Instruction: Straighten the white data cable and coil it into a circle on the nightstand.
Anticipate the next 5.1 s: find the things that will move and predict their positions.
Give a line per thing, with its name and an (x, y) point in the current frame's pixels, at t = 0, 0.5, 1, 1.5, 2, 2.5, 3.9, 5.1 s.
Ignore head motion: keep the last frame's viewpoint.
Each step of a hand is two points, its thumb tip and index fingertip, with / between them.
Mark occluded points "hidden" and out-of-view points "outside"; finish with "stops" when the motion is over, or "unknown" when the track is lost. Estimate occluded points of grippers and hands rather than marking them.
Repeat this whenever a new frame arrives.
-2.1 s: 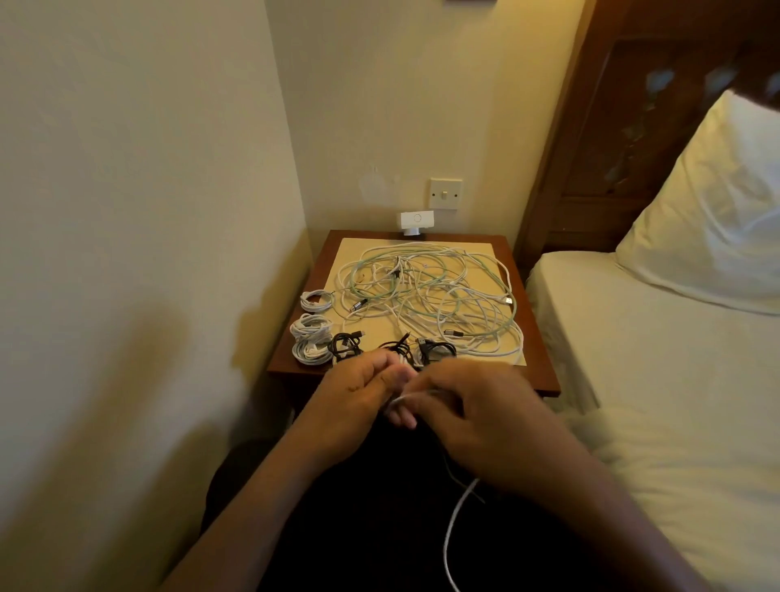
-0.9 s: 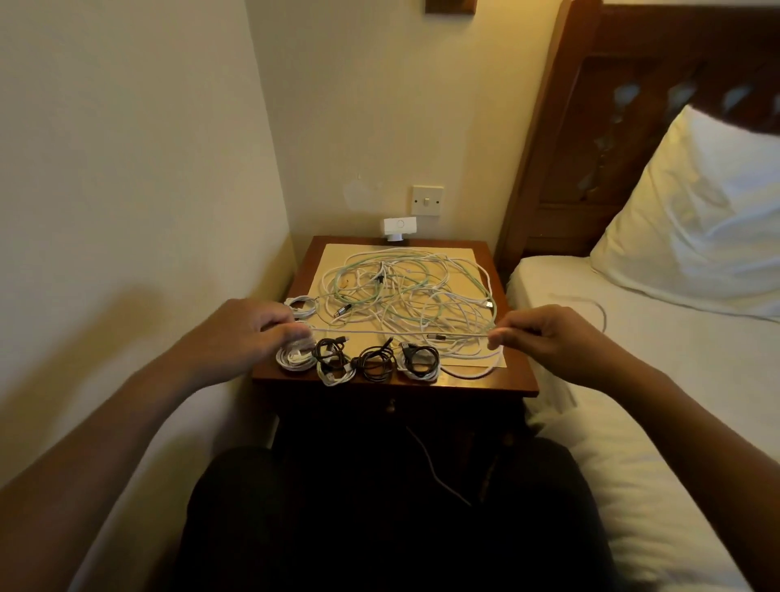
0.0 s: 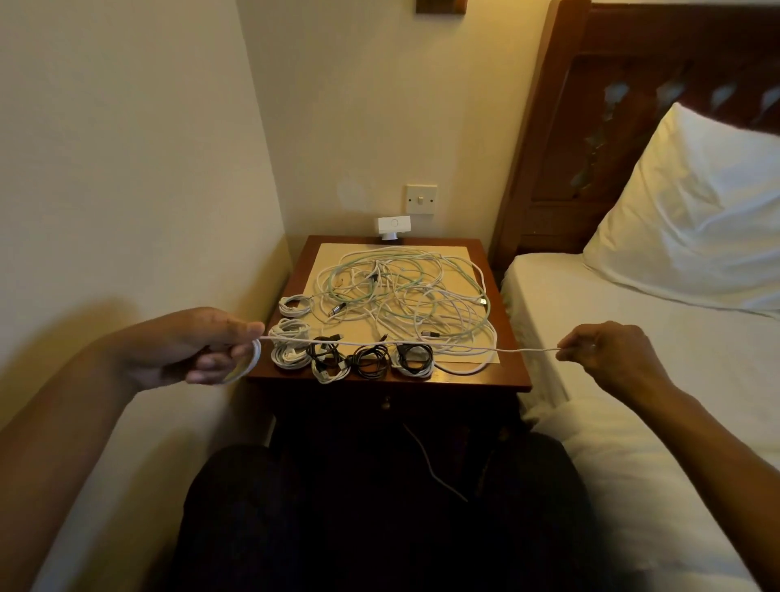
thin white data cable: (317, 341) (395, 350) (376, 353) (298, 327) (334, 313) (384, 343) (386, 411) (393, 406)
left hand: (271, 327)/(237, 355) (385, 300)/(381, 336) (380, 329)/(395, 350) (274, 290)/(272, 315) (337, 282)/(355, 289) (363, 314)/(373, 339) (382, 393)/(393, 388) (378, 393)/(396, 386)
right hand: (562, 356)/(559, 352) (394, 381)/(373, 354) (377, 351)/(383, 373) (459, 336)/(440, 340) (350, 437)/(339, 458) (405, 351)/(398, 353) (384, 414)/(377, 403) (412, 412)/(396, 398)

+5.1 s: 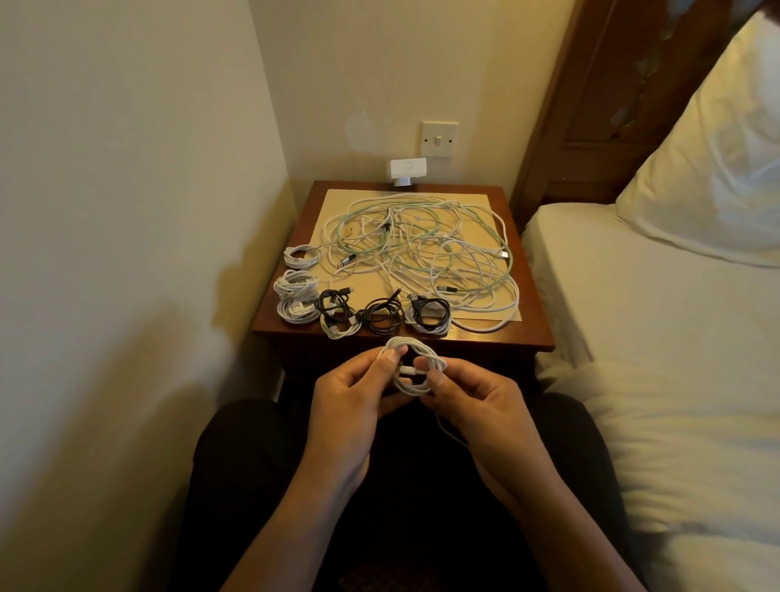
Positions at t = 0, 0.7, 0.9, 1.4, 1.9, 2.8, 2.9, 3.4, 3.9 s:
thin white data cable: (411, 366) (413, 379) (410, 383) (402, 380) (405, 368) (410, 383) (414, 386) (401, 383) (406, 389)
left hand: (394, 352)/(414, 345) (396, 372)/(392, 355) (407, 378)/(401, 358) (399, 389)/(394, 357) (405, 381)/(397, 338) (414, 392)/(410, 356) (419, 396)/(411, 360) (388, 381)/(395, 360) (395, 384)/(401, 361)
right hand: (432, 373)/(415, 358) (432, 380)/(424, 370) (431, 383)/(418, 372) (412, 393)/(419, 366) (410, 386)/(426, 382) (421, 371)/(423, 356) (420, 374)/(417, 359) (426, 380)/(408, 370) (416, 388)/(411, 349)

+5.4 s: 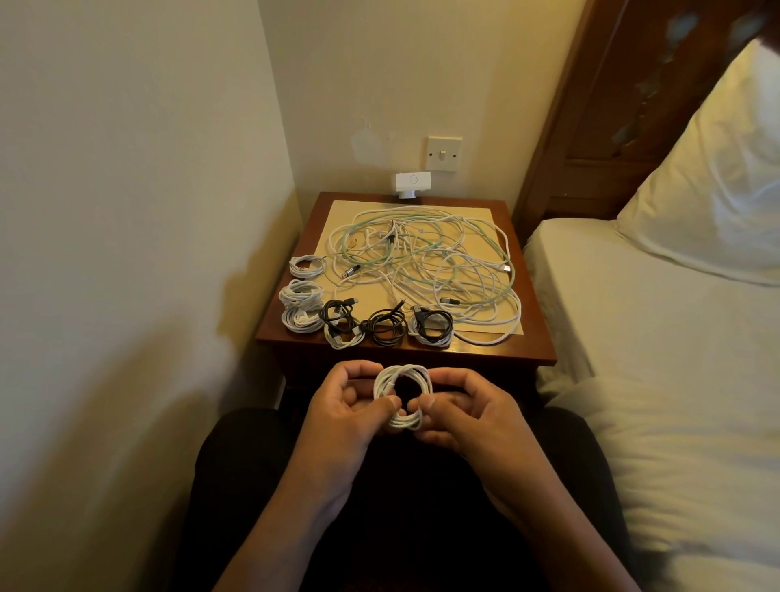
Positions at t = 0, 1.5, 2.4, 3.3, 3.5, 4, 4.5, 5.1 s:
thin white data cable: (402, 395) (404, 390) (336, 232) (315, 238) stops
thicker white data cable: hidden hidden hidden hidden (449, 251) (471, 156) outside outside
left hand: (399, 401)/(388, 372) (392, 386)/(405, 391) (332, 236)/(330, 235) (315, 241)/(309, 245) (316, 233)/(305, 244) (358, 176)/(352, 163) (467, 100)/(440, 62) outside
right hand: (423, 396)/(423, 373) (420, 375)/(415, 372) (437, 271)/(432, 258) (451, 245)/(449, 243) (448, 248)/(446, 250) (482, 162)/(478, 168) outside (620, 40)/outside

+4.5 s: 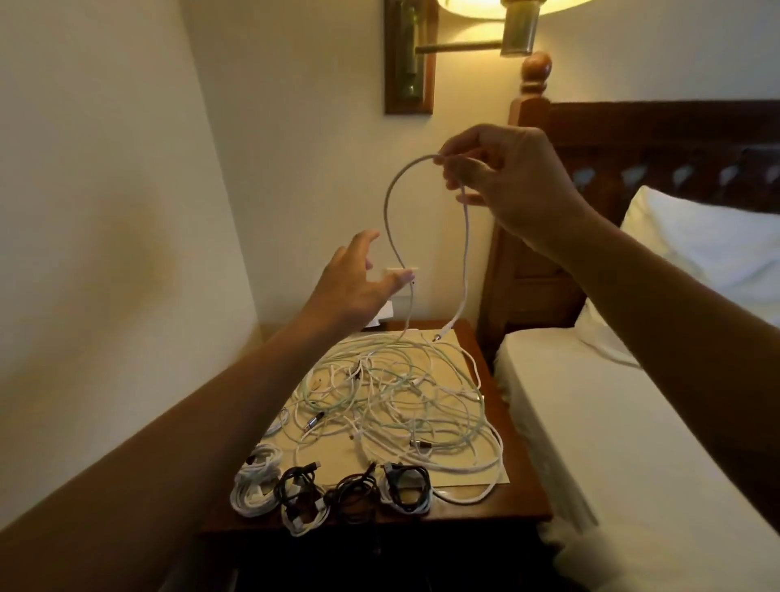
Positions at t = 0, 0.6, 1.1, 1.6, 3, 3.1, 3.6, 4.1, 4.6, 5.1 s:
thicker white data cable: (396, 181) (474, 85) (455, 161) (455, 196) (413, 389) (443, 414) (406, 349) (395, 489) (372, 439) (359, 446)
left hand: (411, 267)/(383, 233) (409, 111)/(430, 142) (294, 228)/(308, 247) (435, 216)/(405, 213) (280, 292)/(275, 300) (389, 340)/(379, 340) (216, 327)/(226, 343) (316, 398)/(318, 438) (326, 348)/(364, 332) (345, 450)/(396, 466)
right hand: (448, 159)/(437, 156) (537, 242)/(527, 208) (699, 149)/(667, 176) (518, 205)/(483, 253) (532, 496)/(517, 459) (465, 434)/(449, 382) (495, 358)/(483, 381) (484, 471)/(468, 421) (390, 493)/(374, 505) (393, 384)/(395, 389)

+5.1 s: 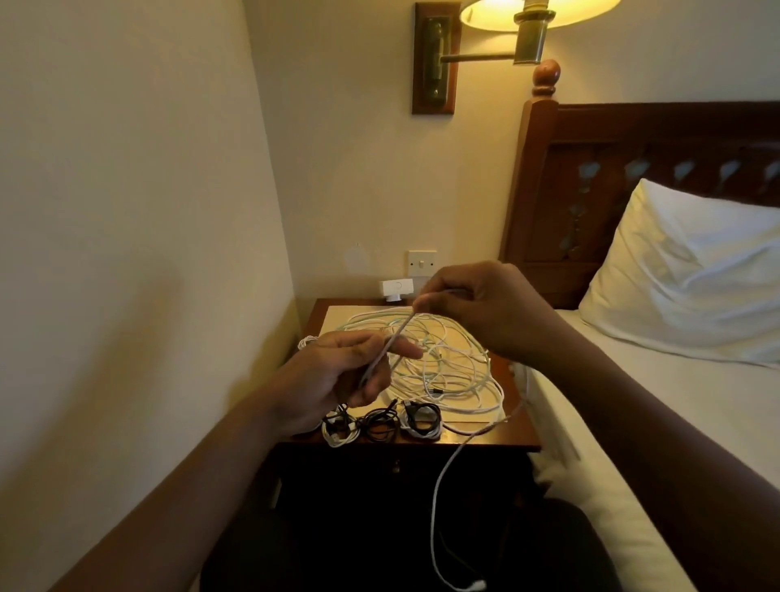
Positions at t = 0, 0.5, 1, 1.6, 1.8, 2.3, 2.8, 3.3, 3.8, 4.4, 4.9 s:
thicker white data cable: (392, 339) (375, 365) (389, 330) (406, 352) (395, 350) (340, 340) (401, 359) (388, 343) (393, 355) (394, 380) (404, 417)
left hand: (384, 340)/(416, 357) (374, 295)/(392, 285) (367, 309)/(395, 341) (403, 337)/(411, 361) (369, 353)/(363, 384) (291, 313)/(258, 326) (377, 332)/(363, 365) (368, 312)/(392, 328) (407, 341)/(412, 347) (378, 349)/(393, 370) (391, 387)/(410, 410)
right hand: (417, 299)/(417, 305) (377, 415)/(373, 433) (442, 317)/(431, 330) (411, 341)/(418, 352) (458, 329)/(457, 339) (477, 407)/(460, 403) (424, 394)/(420, 340) (403, 358)/(402, 368) (392, 401)/(383, 390) (442, 351)/(428, 350) (423, 386)/(420, 391)

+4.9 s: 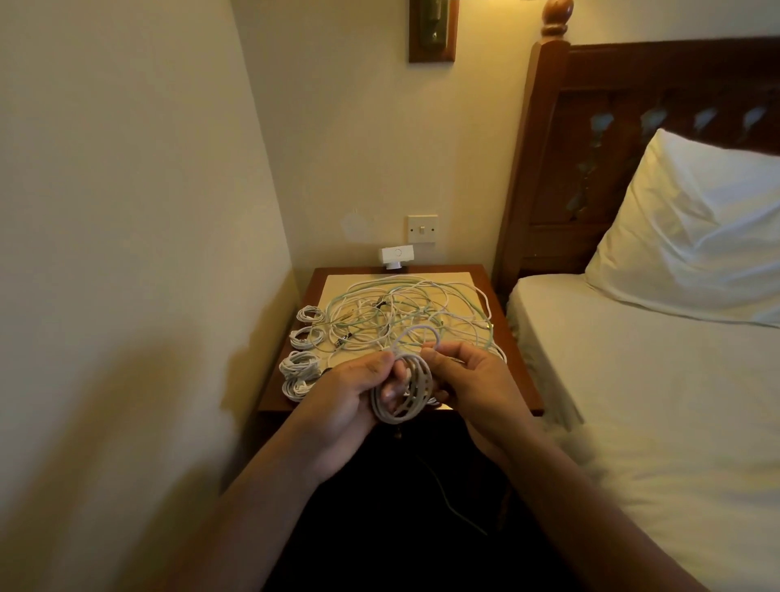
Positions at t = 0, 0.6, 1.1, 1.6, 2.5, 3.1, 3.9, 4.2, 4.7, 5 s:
thicker white data cable: (402, 385) (398, 392) (374, 385) (403, 378) (408, 394) (411, 397) (401, 399) (412, 408) (408, 433) (406, 420)
left hand: (388, 353)/(408, 377) (387, 367)/(402, 388) (356, 354)/(366, 374) (381, 358)/(395, 374) (396, 392)/(400, 399) (406, 404)/(403, 394) (393, 409)/(404, 380) (397, 413)/(417, 377) (401, 444)/(412, 409) (385, 406)/(405, 386)
right hand: (422, 353)/(419, 357) (404, 371)/(390, 388) (403, 401)/(402, 401) (429, 392)/(417, 381) (426, 395)/(422, 390) (428, 404)/(412, 384) (433, 394)/(424, 396) (431, 387)/(418, 392) (424, 420)/(420, 414) (428, 406)/(424, 401)

